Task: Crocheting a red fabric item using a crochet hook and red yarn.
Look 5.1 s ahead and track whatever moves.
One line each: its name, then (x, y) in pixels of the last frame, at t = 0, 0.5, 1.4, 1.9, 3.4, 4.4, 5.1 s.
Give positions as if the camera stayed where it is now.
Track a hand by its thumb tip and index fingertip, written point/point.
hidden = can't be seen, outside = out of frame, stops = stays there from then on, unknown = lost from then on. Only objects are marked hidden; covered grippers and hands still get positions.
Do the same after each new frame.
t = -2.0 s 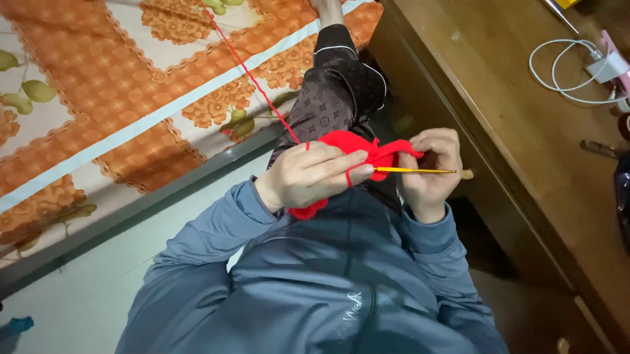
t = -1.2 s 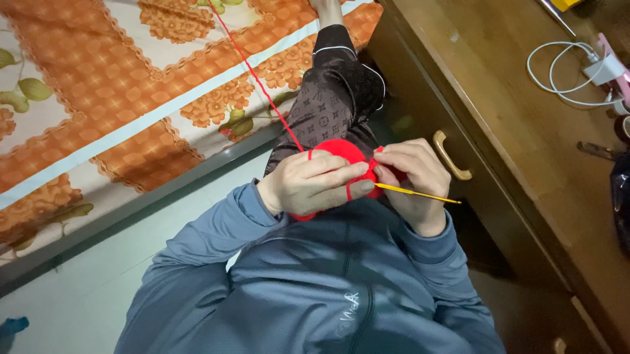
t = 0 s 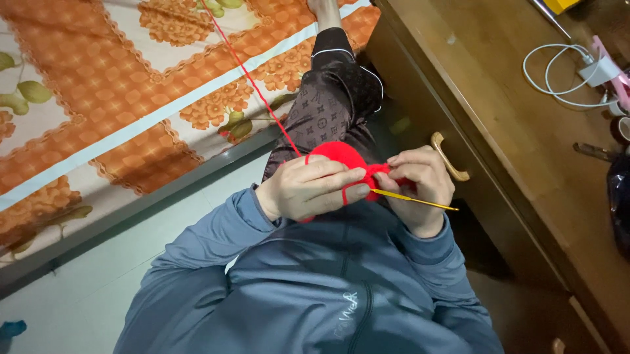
red crocheted fabric piece: (345, 156) (344, 157) (373, 185) (380, 187) (380, 186) (381, 185) (378, 181)
gold crochet hook: (413, 200) (415, 201) (418, 162) (426, 153) (439, 160) (448, 184) (428, 199)
left hand: (339, 200)/(365, 193) (336, 206)/(366, 188) (383, 151)/(398, 117) (381, 172)/(390, 120) (376, 159)/(383, 119) (375, 157)/(381, 119) (383, 154)/(380, 119)
right hand: (376, 169)/(389, 174) (378, 168)/(381, 166) (389, 157)/(391, 149) (416, 153)/(414, 151) (418, 159)/(418, 158) (404, 167)/(409, 169) (394, 171)/(396, 168)

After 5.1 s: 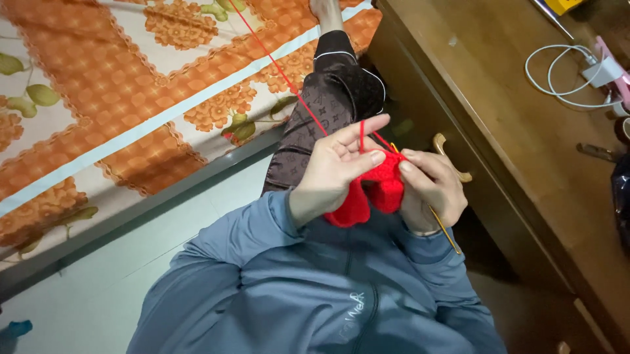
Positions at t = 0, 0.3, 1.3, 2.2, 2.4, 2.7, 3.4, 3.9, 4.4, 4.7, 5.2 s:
red crocheted fabric piece: (378, 182) (378, 184) (380, 188) (376, 195) (374, 196) (381, 183) (381, 191) (379, 195) (383, 190) (384, 193) (389, 194)
gold crochet hook: (427, 200) (447, 202) (437, 168) (464, 187) (468, 179) (444, 157) (464, 172) (469, 186) (455, 179) (450, 178) (459, 175)
left hand: (383, 155)/(381, 120) (379, 152)/(380, 119) (384, 156)/(381, 120) (386, 168)/(400, 128) (387, 170)/(404, 134) (394, 159)/(408, 128) (391, 167)/(402, 129) (389, 170)/(403, 133) (394, 172)/(401, 128) (395, 176)/(400, 132) (394, 174)/(401, 143)
right hand: (394, 172)/(396, 169) (409, 175)/(405, 179) (413, 160)/(407, 156) (423, 174)/(418, 173) (428, 174)/(421, 172) (429, 154)/(420, 161) (437, 166)/(429, 167) (434, 173)/(425, 175) (430, 172)/(424, 169) (425, 171)/(419, 168) (448, 167)/(437, 164)

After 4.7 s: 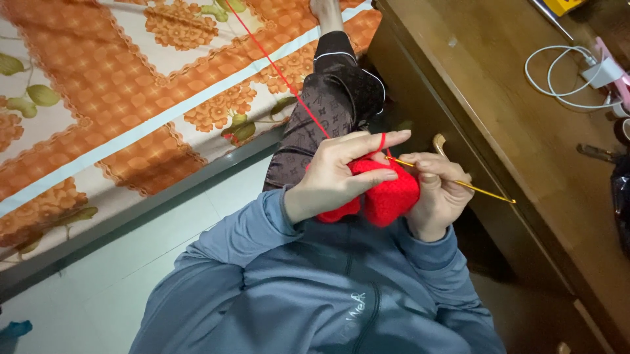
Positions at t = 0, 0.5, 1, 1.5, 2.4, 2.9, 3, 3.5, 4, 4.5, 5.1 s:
gold crochet hook: (450, 179) (459, 176) (451, 169) (468, 169) (450, 203) (440, 206) (444, 204) (451, 164) (436, 167) (442, 175) (443, 165)
left hand: (395, 177)/(400, 133) (394, 175)/(401, 144) (390, 169)/(399, 144) (388, 165)/(397, 147) (387, 164)/(396, 143) (395, 167)/(400, 142) (391, 165)/(396, 139) (389, 157)/(396, 146) (383, 156)/(398, 140) (380, 154)/(398, 139) (370, 170)/(372, 169)
right hand: (425, 172)/(419, 168) (448, 168)/(437, 165) (442, 167)/(429, 165) (443, 169)/(439, 158) (406, 169)/(408, 173) (412, 183)/(409, 180) (418, 184)/(415, 182) (440, 161)/(435, 160) (420, 161)/(416, 159) (411, 167)/(410, 159) (415, 163)/(409, 161)

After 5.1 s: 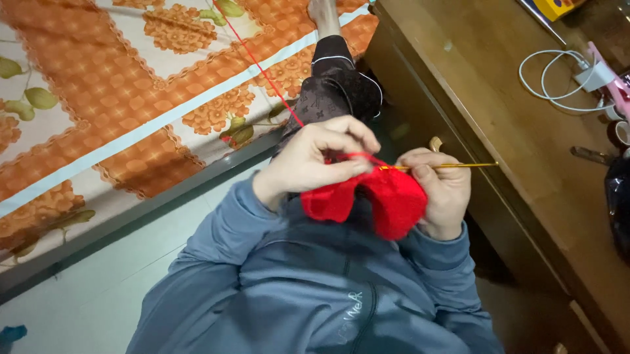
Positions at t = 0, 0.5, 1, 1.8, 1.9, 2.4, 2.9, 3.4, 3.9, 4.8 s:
red crocheted fabric piece: (382, 197) (381, 197) (384, 195) (372, 200) (372, 200) (377, 199) (378, 185) (373, 200) (368, 202) (374, 197)
gold crochet hook: (439, 166) (436, 166) (447, 188) (420, 159) (420, 158) (439, 166) (440, 174) (443, 172) (433, 166) (439, 182)
left hand: (367, 171)/(370, 170) (368, 174)/(384, 142) (395, 177)/(399, 141) (383, 172)/(390, 170) (381, 171)/(384, 173) (382, 173)/(373, 175) (369, 163)/(377, 179) (371, 179)/(373, 184) (354, 141)/(366, 152) (392, 171)/(392, 127)
right hand: (412, 165)/(406, 162) (413, 167)/(406, 164) (409, 171)/(413, 161) (424, 159)/(414, 151) (423, 158)/(415, 151) (428, 164)/(422, 157) (409, 166)/(404, 157) (422, 162)/(418, 154) (425, 163)/(412, 158) (410, 173)/(408, 165)

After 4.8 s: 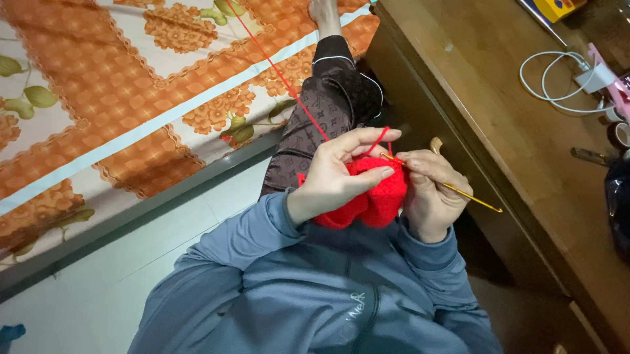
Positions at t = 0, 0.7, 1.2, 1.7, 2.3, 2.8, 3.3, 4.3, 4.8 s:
gold crochet hook: (441, 183) (460, 196) (462, 172) (446, 166) (453, 163) (452, 164) (463, 172) (428, 206) (440, 211)
left hand: (394, 171)/(395, 127) (386, 174)/(395, 132) (385, 172)/(398, 138) (401, 176)/(405, 138) (388, 162)/(395, 133) (390, 167)/(394, 135) (389, 166)/(392, 135) (388, 158)/(384, 125) (386, 154)/(388, 128)
right hand: (412, 173)/(411, 165) (421, 184)/(414, 182) (451, 169)/(431, 174) (429, 159)/(416, 158) (439, 157)/(428, 156) (442, 160)/(429, 162) (443, 165)/(436, 165) (399, 169)/(400, 170) (413, 186)/(409, 183)

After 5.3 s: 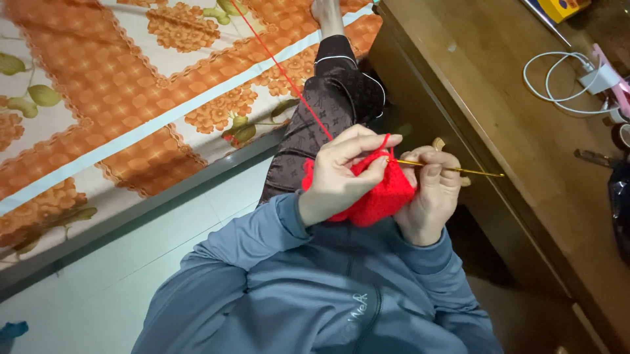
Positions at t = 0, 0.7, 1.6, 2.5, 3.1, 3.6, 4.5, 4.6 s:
gold crochet hook: (445, 168) (450, 176) (461, 168) (439, 189) (419, 151) (442, 163) (467, 184) (469, 186)
left hand: (389, 158)/(394, 134) (393, 157)/(399, 131) (375, 166)/(384, 160) (393, 168)/(394, 132) (389, 156)/(389, 137) (397, 174)/(403, 172) (396, 165)/(399, 122) (394, 168)/(399, 124)
right hand: (438, 166)/(426, 161) (434, 168)/(426, 160) (433, 164)/(421, 160) (411, 177)/(412, 171) (423, 159)/(420, 148) (433, 157)/(431, 143) (432, 173)/(428, 167) (432, 174)/(427, 169)

